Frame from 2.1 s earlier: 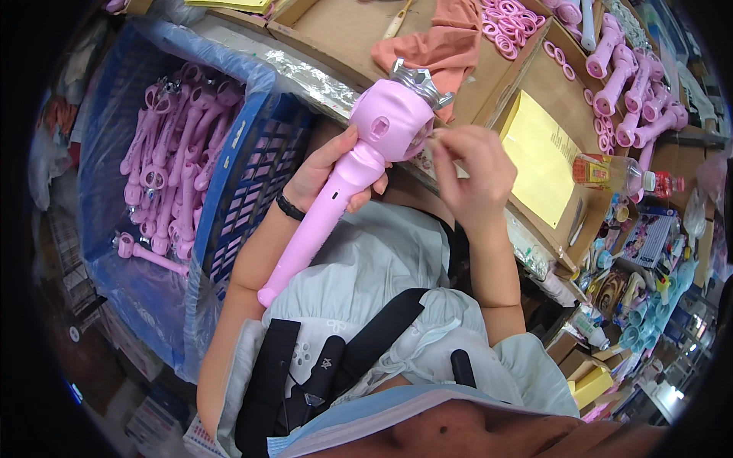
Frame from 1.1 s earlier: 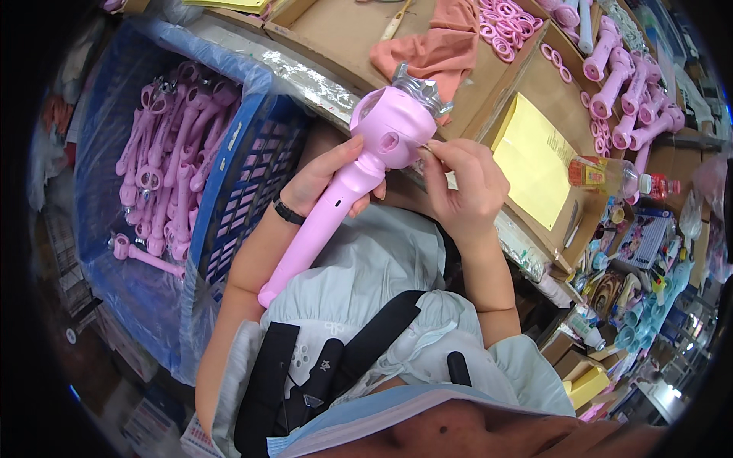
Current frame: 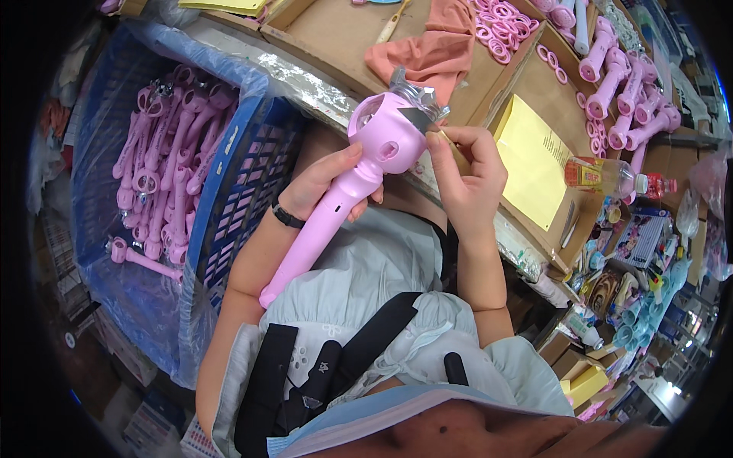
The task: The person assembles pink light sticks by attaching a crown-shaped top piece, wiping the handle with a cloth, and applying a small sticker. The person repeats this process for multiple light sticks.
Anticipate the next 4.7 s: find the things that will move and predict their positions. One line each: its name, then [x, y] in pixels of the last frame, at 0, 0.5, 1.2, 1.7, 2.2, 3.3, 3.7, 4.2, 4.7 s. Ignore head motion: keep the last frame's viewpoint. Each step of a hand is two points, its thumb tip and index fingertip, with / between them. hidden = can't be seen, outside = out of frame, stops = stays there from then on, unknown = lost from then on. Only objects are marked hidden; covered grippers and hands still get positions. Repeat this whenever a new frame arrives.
pink light stick with silver crown: [361, 180] [360, 180] [360, 177] [361, 178] [363, 181] [362, 183] [359, 178] [358, 176] [347, 166]
wooden-handled trimming knife: [442, 137] [446, 133] [442, 136] [443, 138] [464, 128] [472, 138] [498, 144] [411, 202] [450, 214]
left hand: [350, 141]/[382, 162] [348, 141]/[382, 164] [348, 137]/[383, 159] [348, 141]/[383, 161] [356, 150]/[383, 173] [338, 165]/[388, 165] [350, 171]/[374, 144] [363, 179]/[366, 133] [366, 181]/[328, 102]
right hand: [435, 137]/[442, 135] [436, 138]/[444, 134] [434, 139]/[443, 138] [437, 143]/[445, 141] [461, 135]/[467, 133] [497, 116]/[474, 122] [512, 139]/[493, 135] [418, 203]/[407, 194] [444, 214]/[449, 213]

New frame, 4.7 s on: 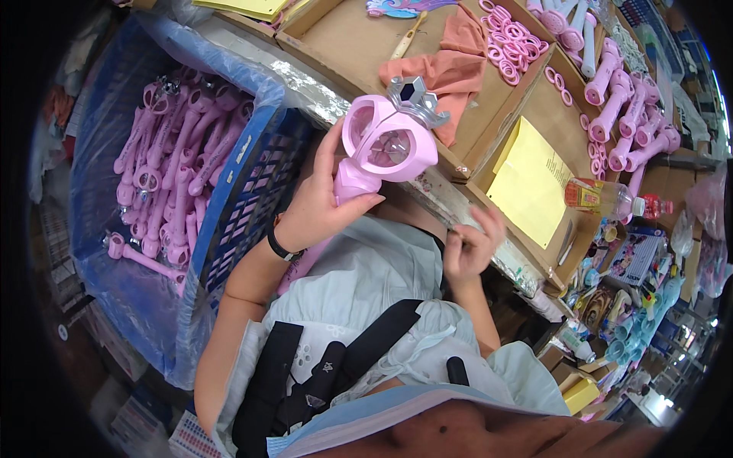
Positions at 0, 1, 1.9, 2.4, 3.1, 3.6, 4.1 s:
pink light stick with silver crown: [359, 181] [383, 196] [337, 184] [326, 164] [343, 145] [370, 162] [369, 185]
orange cloth: [447, 74] [447, 74] [447, 74] [449, 66] [390, 89] [466, 100] [412, 60]
left hand: [376, 197]/[342, 117] [395, 222]/[372, 140] [353, 211]/[348, 128] [343, 182]/[340, 128] [376, 163]/[328, 89] [382, 184]/[335, 109] [367, 211]/[394, 146]
right hand: [448, 230]/[453, 230] [403, 208]/[451, 164] [370, 219]/[370, 191] [441, 86]/[447, 73] [367, 131]/[365, 119] [453, 145]/[462, 96] [462, 126]/[425, 58]

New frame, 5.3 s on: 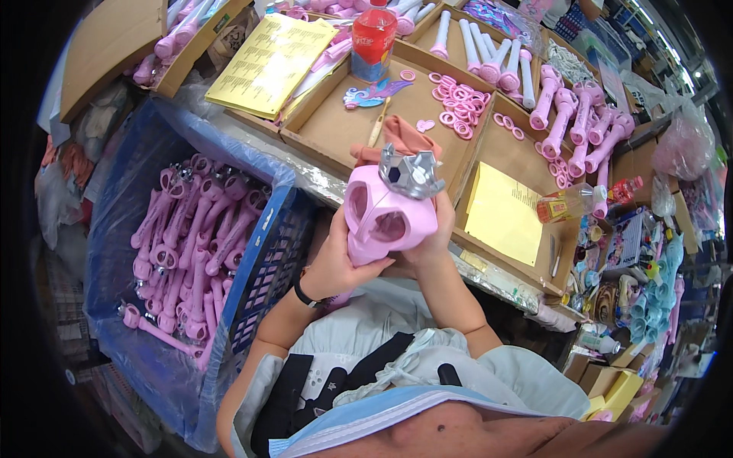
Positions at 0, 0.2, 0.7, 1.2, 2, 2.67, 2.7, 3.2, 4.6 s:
pink light stick with silver crown: [372, 235] [379, 241] [362, 219] [341, 233] [352, 173] [352, 187] [353, 187] [346, 188] [354, 189]
orange cloth: [401, 137] [377, 153] [422, 175] [417, 175] [427, 126] stops
left hand: [389, 267]/[362, 197] [383, 282]/[369, 209] [351, 229]/[357, 203] [304, 206]/[358, 202] [364, 195]/[367, 171] [363, 208]/[366, 184] [365, 210]/[369, 183] [359, 211]/[364, 185] [371, 214]/[375, 197]
right hand: [433, 166]/[389, 147] [421, 167]/[377, 162] [424, 202]/[418, 166] [439, 170]/[431, 151] [362, 278]/[370, 254] [367, 275]/[369, 245] [377, 256]/[379, 226] [384, 226]/[390, 187] [360, 294]/[364, 264]

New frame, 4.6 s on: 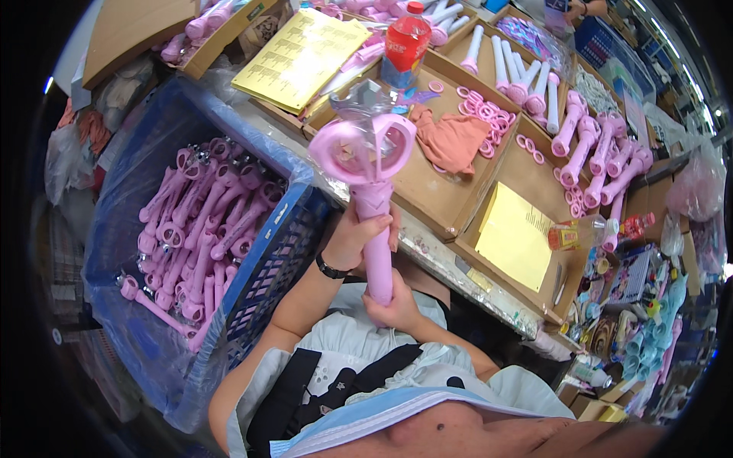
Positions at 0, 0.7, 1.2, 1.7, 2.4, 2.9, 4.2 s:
pink light stick with silver crown: [371, 195] [292, 199] [311, 232] [324, 236] [389, 230] [379, 238] [375, 240]
small white stick tool: [559, 294] [559, 294] [559, 294] [553, 293] [430, 255] [395, 263] [397, 260]
left hand: [385, 222]/[391, 205] [239, 181]/[297, 155] [275, 214]/[315, 203] [289, 219]/[321, 205] [380, 193]/[401, 202] [389, 273]/[358, 199] [385, 277]/[361, 207]
right hand: [363, 299]/[371, 270] [439, 272]/[439, 262] [554, 292]/[557, 292] [557, 294]/[563, 286] [432, 261]/[436, 255] [402, 265]/[392, 270] [403, 268]/[398, 264]

